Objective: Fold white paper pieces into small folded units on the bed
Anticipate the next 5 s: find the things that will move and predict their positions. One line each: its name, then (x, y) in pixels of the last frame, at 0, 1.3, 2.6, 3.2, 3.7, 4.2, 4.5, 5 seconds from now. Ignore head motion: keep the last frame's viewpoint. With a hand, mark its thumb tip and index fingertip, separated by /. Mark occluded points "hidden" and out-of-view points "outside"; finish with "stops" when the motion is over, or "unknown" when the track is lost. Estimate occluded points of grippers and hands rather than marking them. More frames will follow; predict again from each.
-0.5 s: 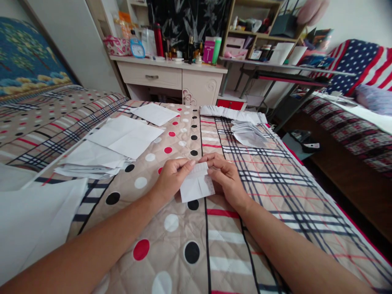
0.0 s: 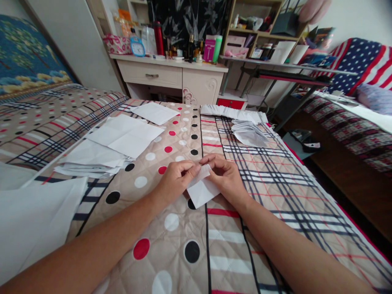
small folded white paper: (202, 187) (202, 176) (208, 170) (204, 173) (201, 176) (203, 178) (201, 176) (201, 180)
left hand: (203, 167)/(198, 180) (198, 163)/(197, 167) (209, 184)/(203, 148) (196, 166)/(200, 159) (195, 163)/(196, 164) (198, 167)/(201, 168) (200, 166)/(201, 167) (201, 165)/(197, 163)
right hand: (201, 169)/(204, 174) (225, 152)/(208, 154) (209, 161)/(213, 159) (208, 158)/(207, 168) (203, 162)/(208, 174) (203, 165)/(214, 177) (203, 171)/(206, 174) (204, 162)/(205, 174)

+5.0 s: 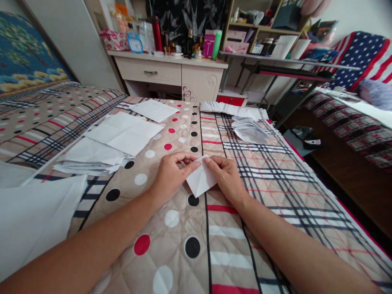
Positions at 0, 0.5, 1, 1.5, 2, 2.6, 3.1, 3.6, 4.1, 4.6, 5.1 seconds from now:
small folded white paper: (201, 176) (202, 162) (203, 165) (202, 170) (203, 168) (202, 168) (202, 169) (203, 169) (206, 175) (204, 181) (200, 184)
left hand: (201, 162)/(197, 160) (198, 162)/(198, 161) (199, 164)/(198, 154) (196, 159)/(200, 158) (198, 162)/(194, 157) (199, 163)/(200, 157) (198, 159)/(198, 162) (198, 161)/(199, 163) (200, 162)/(196, 155) (200, 165)/(196, 164) (203, 167)/(190, 178)
right hand: (204, 159)/(205, 171) (207, 161)/(207, 155) (209, 157)/(210, 156) (208, 159)/(208, 158) (211, 157)/(209, 157) (209, 158)/(208, 158) (209, 159)/(207, 159) (209, 159)/(208, 162) (212, 157)/(212, 162) (202, 163)/(206, 168) (203, 157)/(203, 168)

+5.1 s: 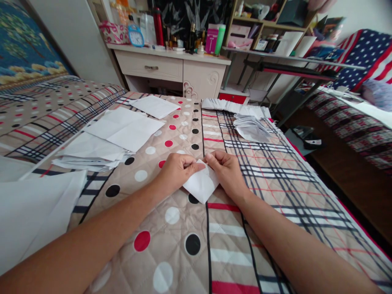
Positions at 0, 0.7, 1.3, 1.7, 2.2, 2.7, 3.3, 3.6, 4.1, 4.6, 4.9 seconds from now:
small folded white paper: (202, 181) (196, 174) (195, 165) (197, 164) (191, 159) (195, 163) (192, 182) (191, 183) (191, 181) (193, 177) (191, 178)
left hand: (204, 165)/(191, 176) (196, 156)/(187, 168) (191, 150)/(183, 164) (192, 149)/(182, 165) (186, 145)/(179, 159) (191, 148)/(182, 162) (194, 168)/(197, 162) (194, 179)/(194, 163) (192, 182)/(190, 163) (193, 177)/(189, 165) (191, 180)/(186, 165)
right hand: (205, 154)/(205, 166) (204, 158)/(213, 170) (208, 155)/(208, 164) (193, 167)/(195, 172) (190, 167)/(196, 178) (189, 170)/(194, 174) (195, 173)/(197, 164) (194, 178)/(197, 165) (192, 178)/(194, 162) (195, 173)/(194, 164) (198, 179)/(196, 169)

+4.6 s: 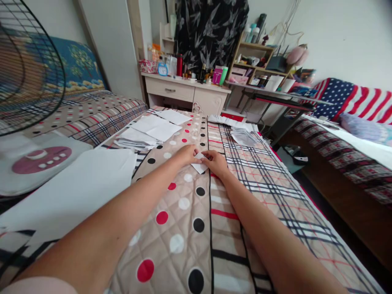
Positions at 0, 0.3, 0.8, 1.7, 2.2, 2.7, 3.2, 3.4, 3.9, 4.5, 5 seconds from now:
left hand: (200, 163)/(198, 155) (199, 163)/(196, 154) (193, 165)/(194, 161) (192, 164)/(196, 167) (190, 168)/(194, 170) (190, 168)/(194, 171) (200, 168)/(192, 170) (201, 170)/(193, 170) (198, 172)/(193, 154) (199, 172)/(192, 156) (201, 171)/(195, 165)
right hand: (202, 159)/(201, 154) (204, 162)/(203, 157) (206, 166)/(205, 163) (210, 167)/(202, 165) (210, 169)/(201, 171) (209, 169)/(201, 172) (208, 168)/(201, 172) (209, 169)/(201, 172) (211, 167)/(206, 162) (204, 166)/(205, 168) (201, 165)/(204, 165)

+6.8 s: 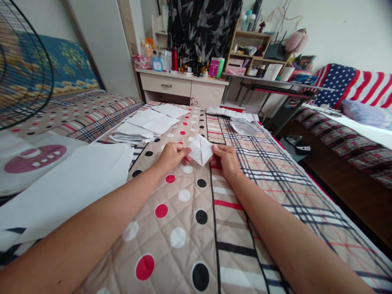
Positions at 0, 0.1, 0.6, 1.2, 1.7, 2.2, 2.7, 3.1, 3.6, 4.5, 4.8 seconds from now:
small folded white paper: (201, 150) (201, 150) (206, 147) (206, 150) (199, 152) (196, 158) (196, 143) (210, 145) (200, 145) (201, 158) (201, 160)
left hand: (194, 148)/(191, 158) (192, 146)/(190, 158) (180, 138)/(180, 151) (194, 149)/(197, 149) (193, 146)/(189, 156) (192, 155)/(184, 157) (189, 141)/(186, 149) (202, 146)/(199, 155) (198, 153)/(194, 156) (198, 160)/(199, 153) (198, 157)/(198, 155)
right hand: (211, 145)/(212, 155) (211, 144)/(213, 156) (216, 143)/(218, 155) (216, 141)/(217, 157) (206, 148)/(209, 144) (206, 157)/(206, 155) (202, 147)/(205, 142) (206, 147)/(207, 144) (205, 148)/(207, 144) (204, 159)/(204, 154) (205, 159)/(205, 157)

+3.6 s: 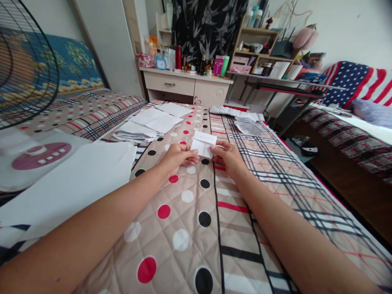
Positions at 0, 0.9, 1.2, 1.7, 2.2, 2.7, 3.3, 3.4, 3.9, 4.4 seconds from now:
small folded white paper: (203, 145) (204, 157) (204, 160) (204, 162) (204, 165) (204, 165) (204, 165) (204, 165) (204, 165) (207, 164)
left hand: (202, 153)/(198, 156) (201, 160)/(202, 152) (201, 157)/(201, 154) (199, 159)/(203, 157) (195, 156)/(200, 162) (196, 159)/(200, 164) (196, 161)/(200, 165) (196, 162)/(200, 165) (207, 169)/(198, 166) (207, 170)/(201, 166)
right hand: (208, 148)/(211, 144) (208, 159)/(207, 154) (209, 159)/(208, 157) (212, 162)/(206, 158) (216, 161)/(206, 165) (212, 161)/(207, 167) (211, 161)/(207, 167) (211, 161)/(207, 167) (210, 162)/(206, 168) (217, 163)/(216, 163)

